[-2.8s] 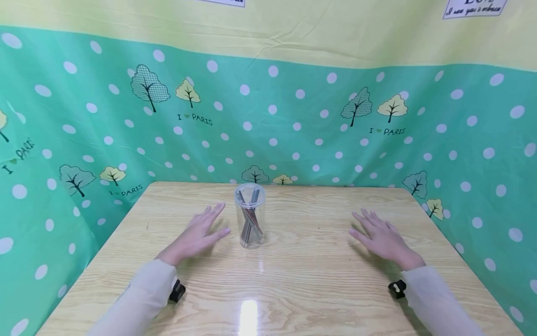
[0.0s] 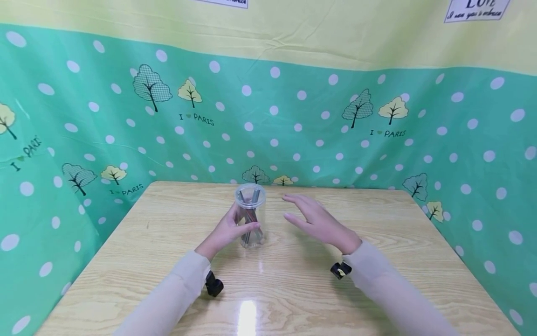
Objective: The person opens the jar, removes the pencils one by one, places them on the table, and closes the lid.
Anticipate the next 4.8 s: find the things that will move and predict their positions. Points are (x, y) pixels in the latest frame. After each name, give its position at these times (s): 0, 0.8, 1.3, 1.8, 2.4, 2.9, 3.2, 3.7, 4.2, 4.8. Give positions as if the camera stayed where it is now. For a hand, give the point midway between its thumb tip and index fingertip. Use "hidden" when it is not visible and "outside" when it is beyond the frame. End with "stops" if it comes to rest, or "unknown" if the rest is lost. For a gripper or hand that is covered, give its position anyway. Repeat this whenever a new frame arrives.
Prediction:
right hand: (281, 206) (255, 197) (245, 197) stops

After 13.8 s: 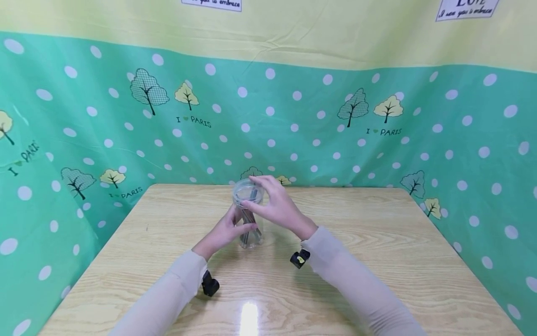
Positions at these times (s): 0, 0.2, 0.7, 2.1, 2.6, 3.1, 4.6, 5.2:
clear round plastic lid: (248, 191) (249, 190) (252, 192) (267, 229) (266, 252) (267, 257) (261, 260) (261, 261)
right hand: (242, 191) (243, 190) (248, 193) (265, 231) (263, 252) (262, 258) (256, 259) (258, 249)

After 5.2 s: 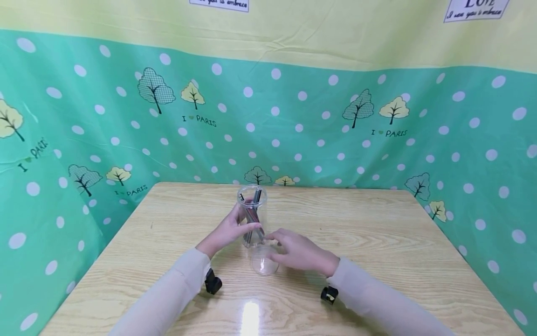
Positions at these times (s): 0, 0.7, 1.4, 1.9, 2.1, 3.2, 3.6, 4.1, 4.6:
dark pencil: hidden hidden hidden hidden hidden hidden hidden (254, 213) (259, 198)
right hand: (262, 248) (268, 228) (264, 207) (252, 205) (249, 205) (248, 205) (248, 203) (253, 186) (262, 173)

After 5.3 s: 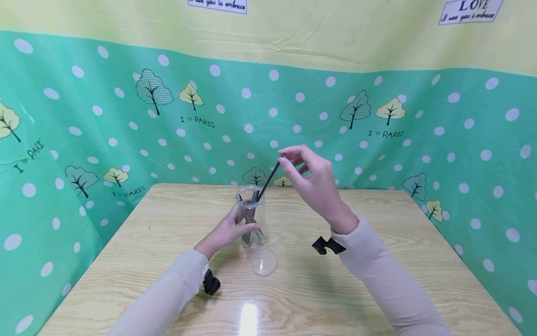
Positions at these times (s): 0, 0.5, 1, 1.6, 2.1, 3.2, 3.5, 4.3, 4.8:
dark pencil: (266, 186) (284, 172) (297, 174) (302, 189) (303, 209) (305, 244) (304, 246) (304, 251) (303, 251)
right hand: (278, 158) (297, 146) (310, 145) (308, 155) (301, 173) (299, 207) (298, 212) (297, 222) (297, 222)

